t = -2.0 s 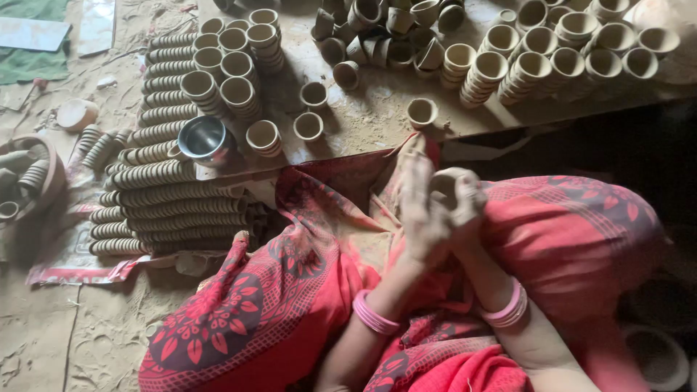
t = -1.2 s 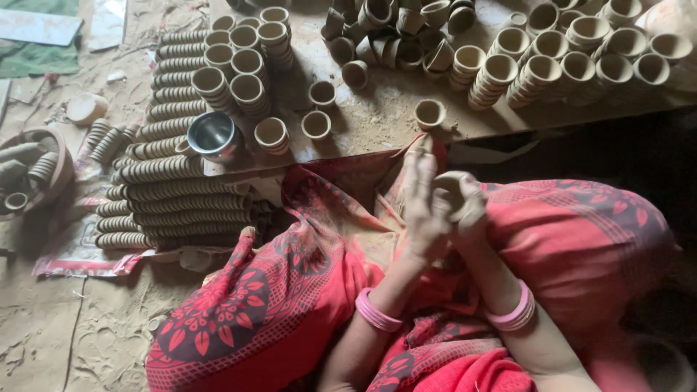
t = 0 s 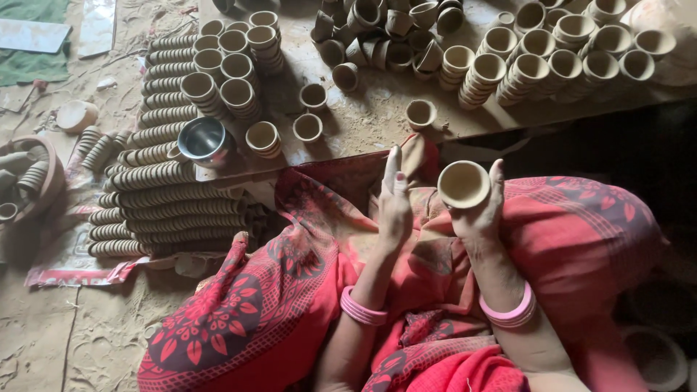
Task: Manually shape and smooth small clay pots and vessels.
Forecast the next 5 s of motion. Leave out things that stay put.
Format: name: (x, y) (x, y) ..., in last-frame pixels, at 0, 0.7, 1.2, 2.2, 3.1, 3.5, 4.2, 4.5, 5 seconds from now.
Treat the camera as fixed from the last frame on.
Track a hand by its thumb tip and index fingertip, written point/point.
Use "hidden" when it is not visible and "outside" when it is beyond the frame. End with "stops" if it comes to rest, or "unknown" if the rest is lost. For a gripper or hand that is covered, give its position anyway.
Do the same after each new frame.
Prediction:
small ribbed clay cup: (464, 185) (438, 203) (433, 203) (433, 191) (407, 188) stops
clay-stained smoothing pad: hidden hidden hidden (411, 182) (424, 220) stops
left hand: (400, 172)/(395, 148) (432, 191)/(425, 159) (430, 190)/(423, 152) (396, 175)/(400, 153) (391, 179)/(405, 164) (395, 180)/(412, 170) (391, 179)/(402, 163) (393, 178)/(408, 167) (390, 177)/(407, 169)
right hand: (502, 166)/(469, 165) (451, 185)/(436, 175) (431, 193)/(427, 206) (443, 176)/(435, 173) outside unknown

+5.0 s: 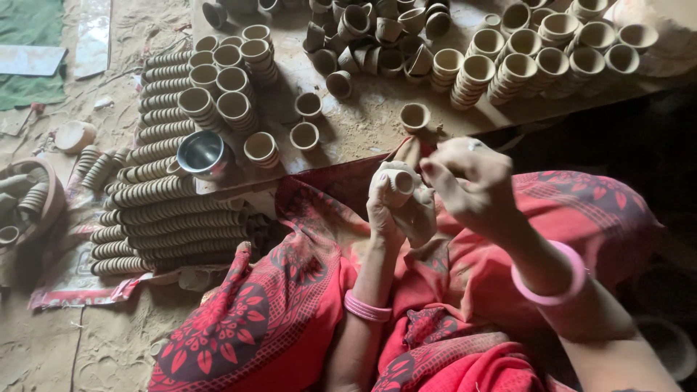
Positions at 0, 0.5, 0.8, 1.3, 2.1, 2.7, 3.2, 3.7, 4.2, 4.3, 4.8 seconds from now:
clay-stained smoothing pad: (417, 215) (410, 225) (411, 225) (413, 226) stops
right hand: (426, 169)/(432, 171) (394, 208)/(384, 165) (393, 203)/(386, 166) (395, 203)/(389, 166) stops

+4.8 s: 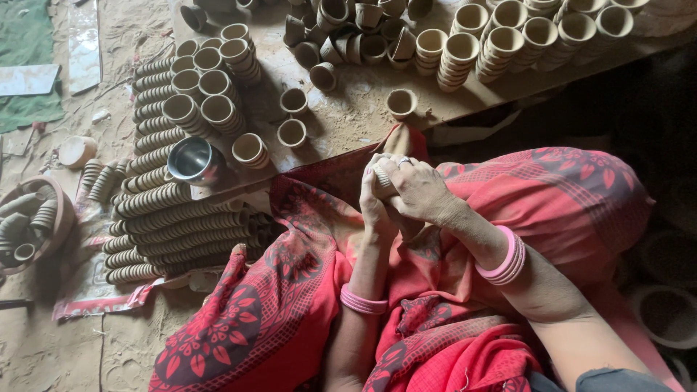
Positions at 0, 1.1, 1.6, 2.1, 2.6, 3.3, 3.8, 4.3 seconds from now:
small ribbed clay cup: (386, 180) (385, 181) (386, 182) (395, 175) (395, 177) (400, 174) (407, 170) (399, 165)
clay-stained smoothing pad: (406, 222) (406, 223) (406, 224) (363, 181) (373, 193) (378, 193) stops
left hand: (370, 171)/(382, 154) (368, 171)/(382, 152) (368, 171)/(384, 154) (334, 170)/(358, 146) (345, 172)/(372, 151) (349, 170)/(377, 147) (350, 171)/(378, 149) (346, 172)/(368, 150)
right hand: (390, 198)/(380, 162) (391, 198)/(381, 163) (393, 198)/(380, 163) (394, 203)/(394, 149) (393, 210)/(404, 148) (397, 192)/(414, 149) (393, 201)/(425, 143) (413, 179)/(410, 168)

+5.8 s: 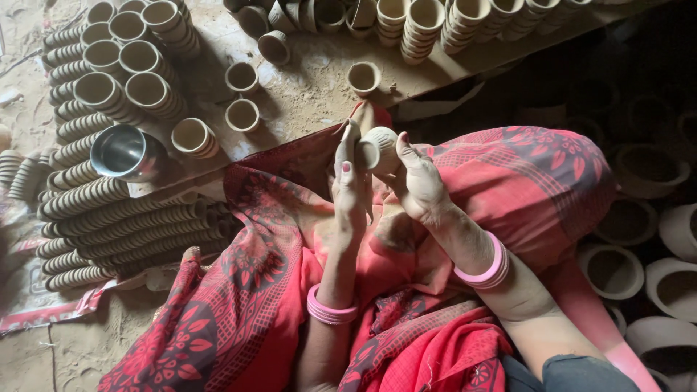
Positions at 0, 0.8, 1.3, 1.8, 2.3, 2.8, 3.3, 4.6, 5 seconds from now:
small ribbed clay cup: (378, 150) hidden hidden (377, 124) (375, 128) (373, 130) (381, 126) (388, 126) (388, 126)
left hand: (343, 164)/(349, 125) (388, 174)/(365, 144) (375, 163)/(357, 145) (376, 154)/(358, 139) (372, 156)/(355, 143) (372, 157)/(357, 149) (381, 160)/(361, 144) (377, 160)/(364, 146) (379, 162)/(366, 151)

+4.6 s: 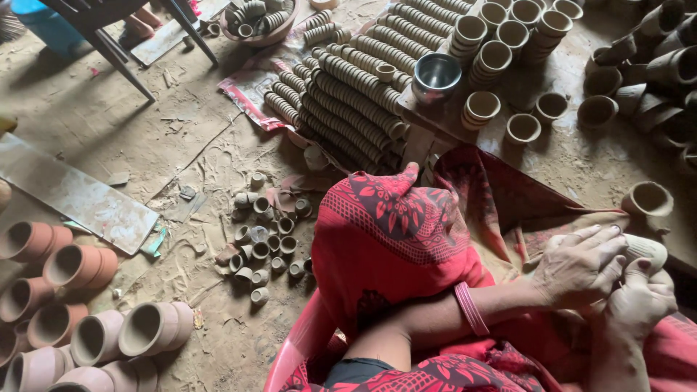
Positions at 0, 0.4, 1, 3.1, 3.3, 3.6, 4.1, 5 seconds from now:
small ribbed clay cup: (645, 253) (646, 253) (641, 254) hidden (653, 240) (666, 251) (647, 244) (660, 240)
left hand: (620, 265)/(619, 244) (620, 268)/(615, 248) (618, 265)/(615, 241) (611, 248)/(607, 228) (632, 256)/(630, 239) (644, 265)/(639, 248) (627, 254)/(623, 237) (574, 189)/(590, 183)

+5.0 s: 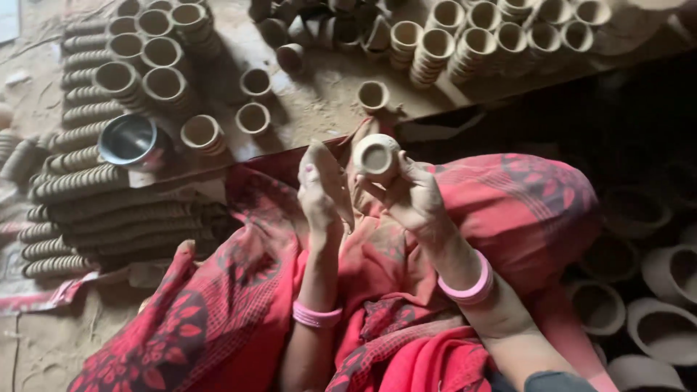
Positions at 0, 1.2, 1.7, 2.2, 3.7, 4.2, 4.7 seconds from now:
small ribbed clay cup: (377, 158) (362, 161) (369, 167) hidden (359, 169) (357, 179) (350, 183)
clay-stained smoothing pad: (332, 180) (340, 177) (347, 158) hidden hidden (350, 183) (359, 189)
left hand: (307, 167)/(316, 149) (356, 180)/(335, 152) (370, 185)/(350, 155) (369, 169)/(355, 142) (351, 166)/(326, 142) (325, 158)/(337, 141) (333, 158)/(358, 149)
right hand: (407, 150)/(383, 144) (369, 183)/(361, 168) (371, 183)/(365, 167) (378, 186)/(368, 175) (371, 196)/(359, 188) (370, 199)/(358, 186) (353, 207)/(357, 160)

